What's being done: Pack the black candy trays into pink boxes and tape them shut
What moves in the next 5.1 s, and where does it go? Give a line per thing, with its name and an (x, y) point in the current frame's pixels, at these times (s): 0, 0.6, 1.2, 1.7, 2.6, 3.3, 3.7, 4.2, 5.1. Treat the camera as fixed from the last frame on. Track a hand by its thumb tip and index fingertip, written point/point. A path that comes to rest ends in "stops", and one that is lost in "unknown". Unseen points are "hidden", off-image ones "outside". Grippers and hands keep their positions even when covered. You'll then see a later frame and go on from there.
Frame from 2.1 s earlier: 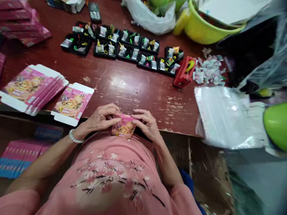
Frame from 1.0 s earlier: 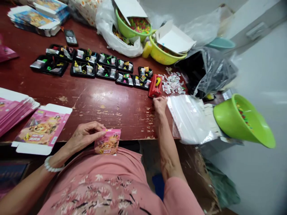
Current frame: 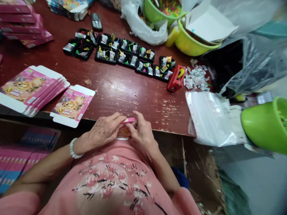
pink printed box: (126, 128) (119, 103) (122, 101) (117, 99) (121, 96) (125, 98) (127, 108) (122, 124) (119, 129)
black candy tray: (145, 68) (145, 67) (143, 88) (140, 90) (137, 100) (140, 97) (129, 102) (123, 114) hidden
left hand: (121, 123)/(127, 120) (104, 103)/(113, 99) (120, 113)/(118, 89) (120, 114)/(120, 89) (117, 108)/(121, 84) (121, 109)/(125, 87) (125, 116)/(131, 99) (120, 120)/(112, 104) (118, 117)/(117, 118)
right hand: (127, 124)/(131, 112) (147, 73)/(146, 71) (141, 95)/(140, 93) (139, 102)/(143, 79) (135, 112)/(138, 87) (138, 98)/(141, 95) (137, 108)/(137, 95) (124, 119)/(129, 105) (129, 118)/(132, 119)

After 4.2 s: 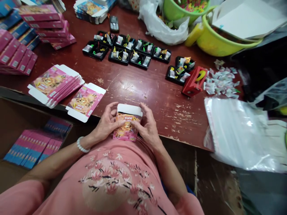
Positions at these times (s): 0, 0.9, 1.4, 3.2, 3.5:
pink printed box: (127, 125) (123, 129) (123, 129) (138, 98) (134, 98)
left hand: (126, 121)/(119, 104) (124, 118)/(123, 119) (124, 115)/(123, 118) (133, 95)/(134, 94) (133, 96)/(134, 95)
right hand: (130, 121)/(136, 106) (135, 120)/(138, 121) (133, 117)/(137, 121) unknown

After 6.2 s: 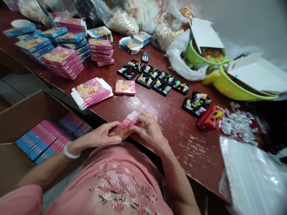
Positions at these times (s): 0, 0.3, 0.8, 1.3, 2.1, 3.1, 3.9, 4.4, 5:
pink printed box: (124, 127) (129, 131) (133, 127) (141, 123) (142, 124) (145, 149) (149, 150) (151, 150) (153, 148)
left hand: (120, 144)/(130, 129) (123, 150)/(144, 127) (136, 136)/(140, 126) (139, 124)/(134, 120) (137, 119)/(132, 123) (142, 132)/(142, 128) (146, 135)/(142, 135) (147, 139)/(142, 138) (147, 136)/(143, 136)
right hand: (130, 126)/(133, 125) (131, 135)/(132, 132) (138, 127)/(142, 125) (148, 120)/(149, 121) (151, 123)/(153, 121) (154, 139)/(153, 138) (155, 139)/(153, 141) (154, 149)/(156, 137) (210, 121)/(213, 125)

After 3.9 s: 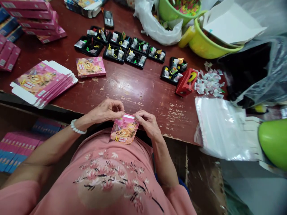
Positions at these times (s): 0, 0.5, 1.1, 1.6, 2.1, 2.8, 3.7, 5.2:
pink printed box: (124, 129) (125, 130) (126, 128) (126, 126) (123, 127) (124, 130) (111, 99) (111, 94)
black candy tray: (172, 75) (172, 75) (172, 75) (172, 75) (172, 75) (172, 75) (168, 74) (149, 90)
left hand: (125, 114)/(121, 116) (126, 118)/(122, 119) (127, 116)/(124, 116) (126, 114)/(122, 117) (120, 118)/(118, 117) (120, 124)/(128, 122) (104, 108)/(104, 92) (112, 109)/(114, 83)
right hand: (135, 116)/(134, 118) (136, 125)/(136, 113) (188, 84)/(190, 87) (187, 89)/(188, 93) (163, 101)/(161, 102) (126, 121)/(131, 116) (165, 83)/(166, 79) (147, 101)/(150, 78)

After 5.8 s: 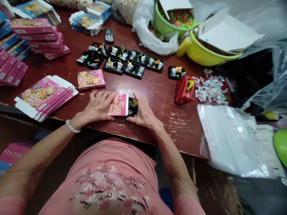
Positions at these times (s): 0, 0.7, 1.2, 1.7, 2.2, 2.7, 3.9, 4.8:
pink printed box: (117, 105) (113, 103) (114, 103) (120, 122) (121, 136) (121, 137) (119, 142) (121, 120)
black candy tray: (132, 107) (129, 105) (129, 103) (121, 114) (121, 128) (120, 130) hidden hidden
right hand: (127, 119)/(132, 92) (123, 119)/(130, 89) (129, 103)/(132, 98) (129, 122)/(136, 102) (126, 135)/(132, 120) (122, 136)/(129, 116) (126, 133)/(128, 132) (188, 104)/(189, 99)

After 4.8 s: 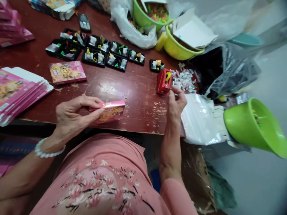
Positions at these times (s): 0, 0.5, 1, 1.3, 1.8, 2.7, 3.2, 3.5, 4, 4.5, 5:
pink printed box: (108, 112) (114, 111) (113, 109) (113, 108) (115, 109) (84, 82) (74, 71) (69, 66) stops
pink printed box: (9, 88) (9, 88) (9, 88) (9, 88) (9, 88) (9, 88) (5, 86) outside (71, 102) (78, 121) (89, 120)
left hand: (104, 111)/(102, 109) (108, 114)/(111, 112) (109, 109)/(110, 107) (108, 106)/(110, 104) (106, 114)/(113, 112) (55, 82)/(58, 73) (32, 98)/outside (22, 93)/outside (90, 113)/(74, 94) unknown
right hand: (167, 92)/(168, 88) (166, 83)/(170, 85) (163, 92)/(162, 94) (126, 105)/(124, 105) (115, 109)/(119, 98) (93, 85)/(100, 80) unknown

